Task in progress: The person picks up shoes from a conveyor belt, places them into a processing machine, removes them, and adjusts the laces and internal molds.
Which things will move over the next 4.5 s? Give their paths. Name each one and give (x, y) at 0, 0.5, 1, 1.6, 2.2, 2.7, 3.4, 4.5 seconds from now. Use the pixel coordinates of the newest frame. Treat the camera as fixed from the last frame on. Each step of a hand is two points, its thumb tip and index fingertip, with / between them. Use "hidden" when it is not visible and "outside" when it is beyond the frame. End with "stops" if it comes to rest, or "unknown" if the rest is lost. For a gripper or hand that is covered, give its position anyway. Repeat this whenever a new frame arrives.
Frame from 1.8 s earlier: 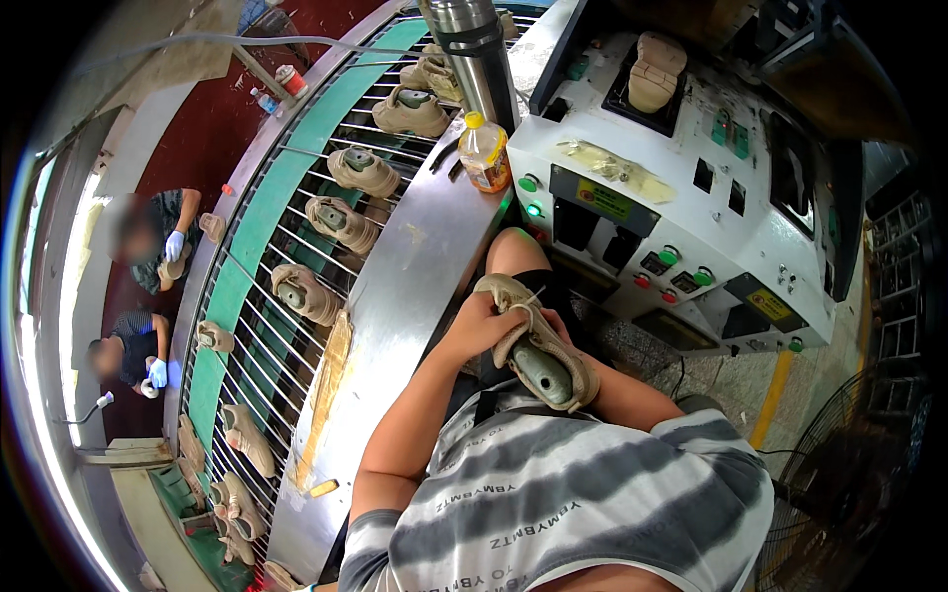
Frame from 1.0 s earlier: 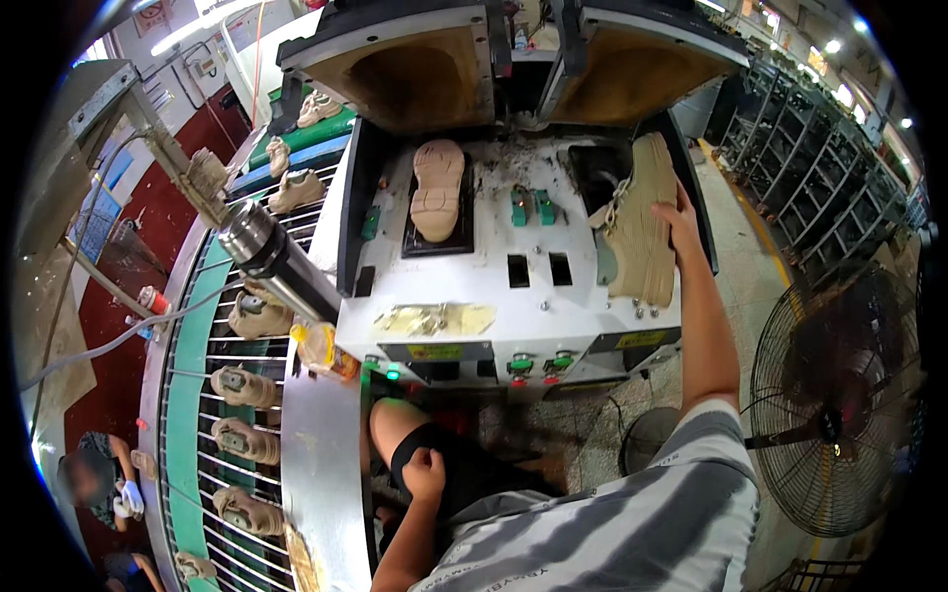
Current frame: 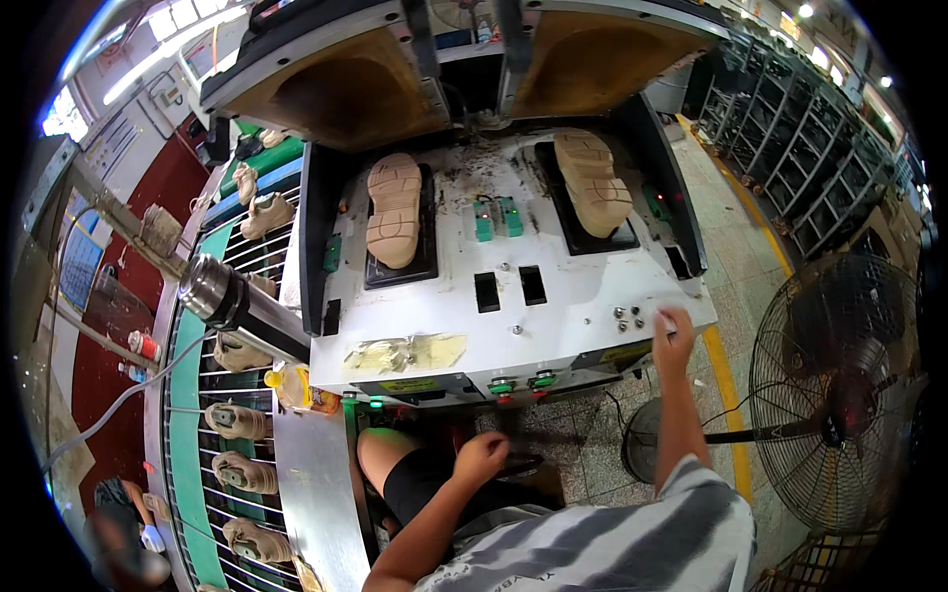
beige sneaker with green last: (393, 209) (393, 209) (400, 201) (401, 192) (379, 290) outside (264, 556) (256, 536)
left hand: (505, 444)/(502, 441) (485, 420)/(487, 416) (337, 563)/(341, 562) (333, 551)/(337, 552) (366, 521)/(347, 495) outside (277, 558)/(272, 571) (293, 522)/(276, 533)
right hand: (657, 317)/(661, 311) (609, 381)/(609, 384) (389, 214)/(411, 168) (380, 219)/(423, 187) (373, 347)/(379, 316) (370, 481)/(361, 472) (527, 439)/(527, 435) (529, 444)/(546, 443)

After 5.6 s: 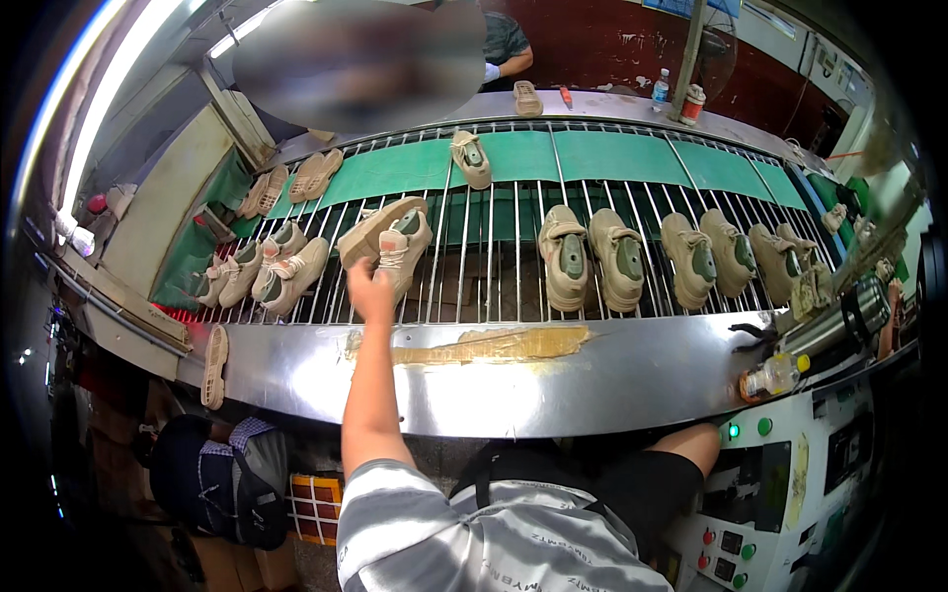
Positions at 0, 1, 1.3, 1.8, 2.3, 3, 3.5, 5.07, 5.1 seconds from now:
beige sneaker with green last: (378, 231) (322, 236) (384, 340) (719, 457) (727, 512) (714, 516) (697, 513) (861, 438) (861, 438)
left hand: (380, 272)/(369, 261) (319, 258)/(301, 251) (349, 355)/(377, 330) (677, 479)/(690, 469) (698, 505)/(717, 505) (691, 494)/(702, 478) (708, 478)/(706, 472) (668, 406)/(669, 393) (682, 411)/(681, 395)
right hand: (668, 523)/(666, 529) (683, 519)/(681, 527) (699, 498)/(696, 497) (735, 475)/(728, 442) (741, 518)/(731, 484) (726, 520)/(716, 486) (705, 517)/(691, 488) (836, 478)/(847, 480) (831, 488)/(842, 487)

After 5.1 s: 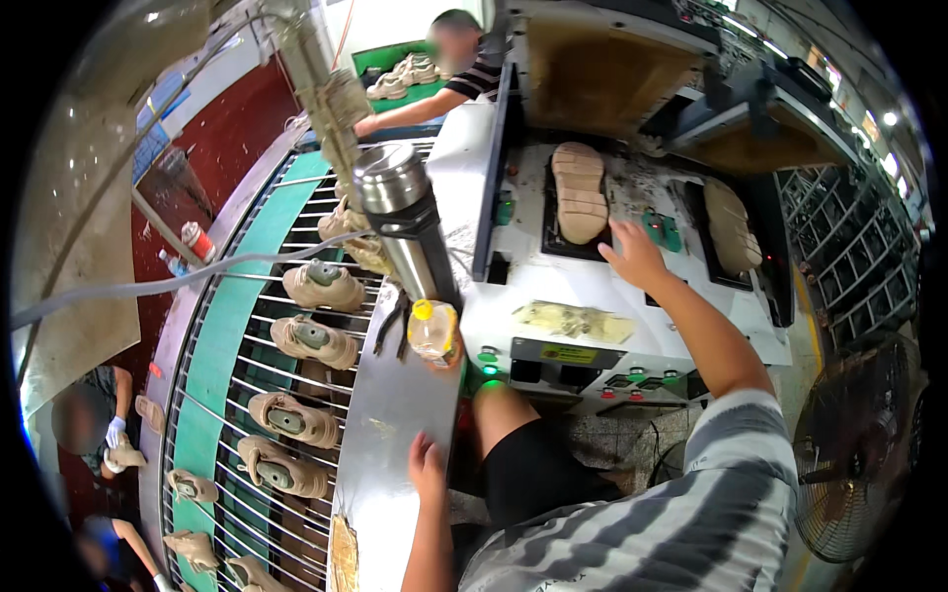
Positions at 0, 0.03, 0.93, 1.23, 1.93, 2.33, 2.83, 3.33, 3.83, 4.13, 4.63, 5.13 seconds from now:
beige sneaker with green last: (730, 226) (730, 226) (751, 211) (768, 267) (336, 543) (276, 531) (275, 530) (282, 508) stops
beige sneaker with green last: hidden hidden hidden (213, 490) (213, 490) (213, 490) (213, 490) (227, 463) (216, 470) (249, 506) (570, 408) (767, 247)
left hand: (433, 449)/(425, 436) (443, 437)/(432, 421) (401, 514)/(402, 496) (432, 502)/(430, 482) (355, 579)/(339, 560) (276, 538)/(266, 533) (263, 536)/(252, 551) (234, 466)/(238, 479) (217, 478)/(223, 478) (263, 531)/(264, 517) (512, 462)/(518, 473) (542, 451)/(530, 481)
right hand: (609, 239)/(621, 218) (617, 251)/(626, 229) (742, 238)/(766, 230) (746, 281)/(750, 271) (422, 570)/(397, 554) (452, 515)/(442, 505) (440, 496)/(436, 489) (410, 481)/(410, 479) (414, 479)/(414, 477) (370, 482)/(362, 459) (608, 419)/(565, 415) (773, 275)/(791, 236)

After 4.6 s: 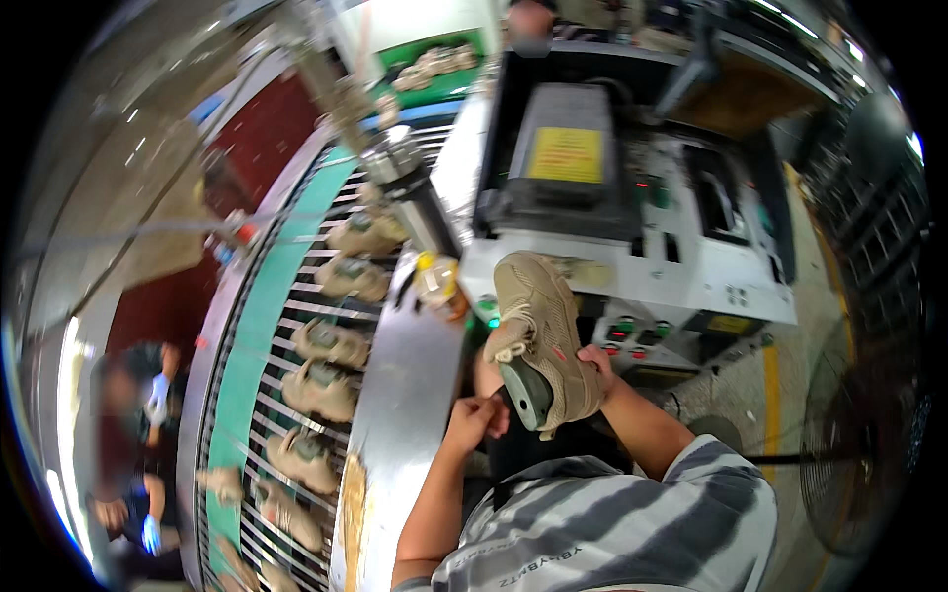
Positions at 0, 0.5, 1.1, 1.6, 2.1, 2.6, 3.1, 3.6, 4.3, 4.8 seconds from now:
beige sneaker with green last: hidden hidden hidden hidden hidden hidden (570, 158) (589, 150) (417, 391) (391, 436)
beige sneaker with green last: (542, 340) (747, 193) (716, 185) (725, 188) stops
left hand: (498, 398)/(506, 411) (538, 400)/(527, 429) (533, 394)/(525, 426) (650, 384)/(645, 384) (579, 350)/(572, 361) (392, 422)/(411, 434) (393, 418)/(418, 435) (398, 416)/(421, 431) (398, 462)/(382, 428) (396, 457)/(382, 451)
right hand: (582, 355)/(542, 351) (753, 218)/(770, 179) (708, 185)/(727, 172) (784, 339)/(777, 344) (649, 387)/(652, 385) (548, 305)/(550, 303) (551, 158)/(579, 136) (568, 191)/(608, 165) (459, 421)/(433, 392) (436, 466)/(416, 422)

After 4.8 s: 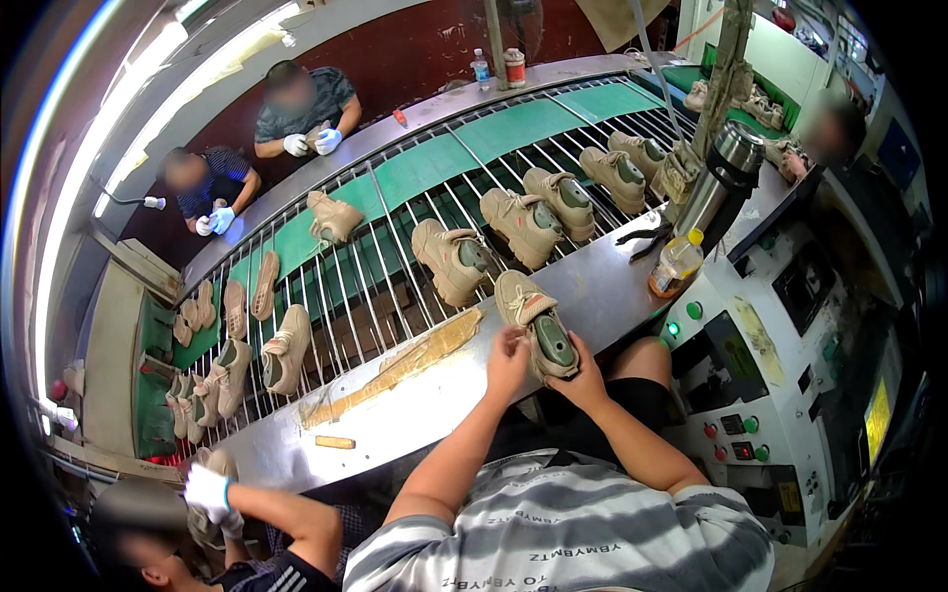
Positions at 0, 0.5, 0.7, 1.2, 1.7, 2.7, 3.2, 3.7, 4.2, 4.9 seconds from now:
beige sneaker with green last: (452, 260) (448, 251) (437, 248) (437, 249) (452, 255) stops
beige sneaker with green last: (535, 323) (530, 314) (520, 302) (479, 245) (487, 239) stops
beige sneaker with green last: (335, 218) (335, 218) (335, 218) (335, 218) (335, 218) (342, 217) (486, 392) (621, 430) stops
left hand: (527, 341)/(516, 326) (487, 272)/(460, 242) (459, 264)/(430, 242) (459, 271)/(429, 253) (428, 260)/(423, 256) (342, 233)/(341, 243) (460, 363)/(453, 363) (605, 487)/(591, 490) (597, 410)/(595, 390) (566, 407)/(564, 412)
right hand: (548, 378)/(571, 332) (536, 369)/(563, 327) (528, 352)/(549, 313) (481, 281)/(503, 244) (494, 293)/(509, 259) (506, 309)/(512, 284) (532, 374)/(482, 398) (626, 415)/(580, 409) (623, 425)/(592, 419) (623, 424)/(592, 421)

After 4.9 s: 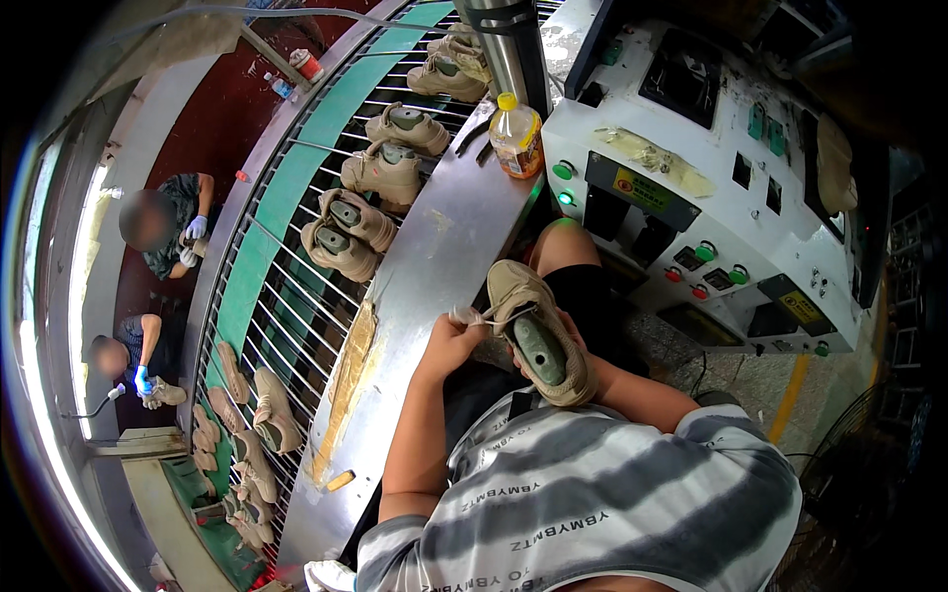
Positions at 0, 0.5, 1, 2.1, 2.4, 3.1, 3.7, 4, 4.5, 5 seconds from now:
beige sneaker with green last: (834, 166) (834, 166) (834, 166) (834, 166) (834, 166) (837, 163) (825, 217) (503, 264) (303, 334) (310, 309)
beige sneaker with green last: (539, 332) (530, 343) (574, 320) (678, 40) (690, 41) (690, 41) hidden hidden hidden hidden
left hand: (484, 326)/(487, 331) (497, 300)/(491, 309) (479, 315)/(470, 324) (440, 295)/(441, 308) (527, 213)/(530, 205) (442, 274)/(451, 272) (482, 290)/(491, 278) (472, 314)/(463, 260) (289, 347)/(286, 336) (303, 300)/(298, 301)
right hand: (553, 312)/(517, 325) (539, 320)/(508, 333) (582, 310)/(545, 319) (691, 58)/(715, 54) (739, 125)/(747, 109) (832, 171)/(858, 177) (797, 226)/(810, 215) (581, 312)/(544, 257) (628, 281)/(631, 273) (657, 361)/(661, 358)

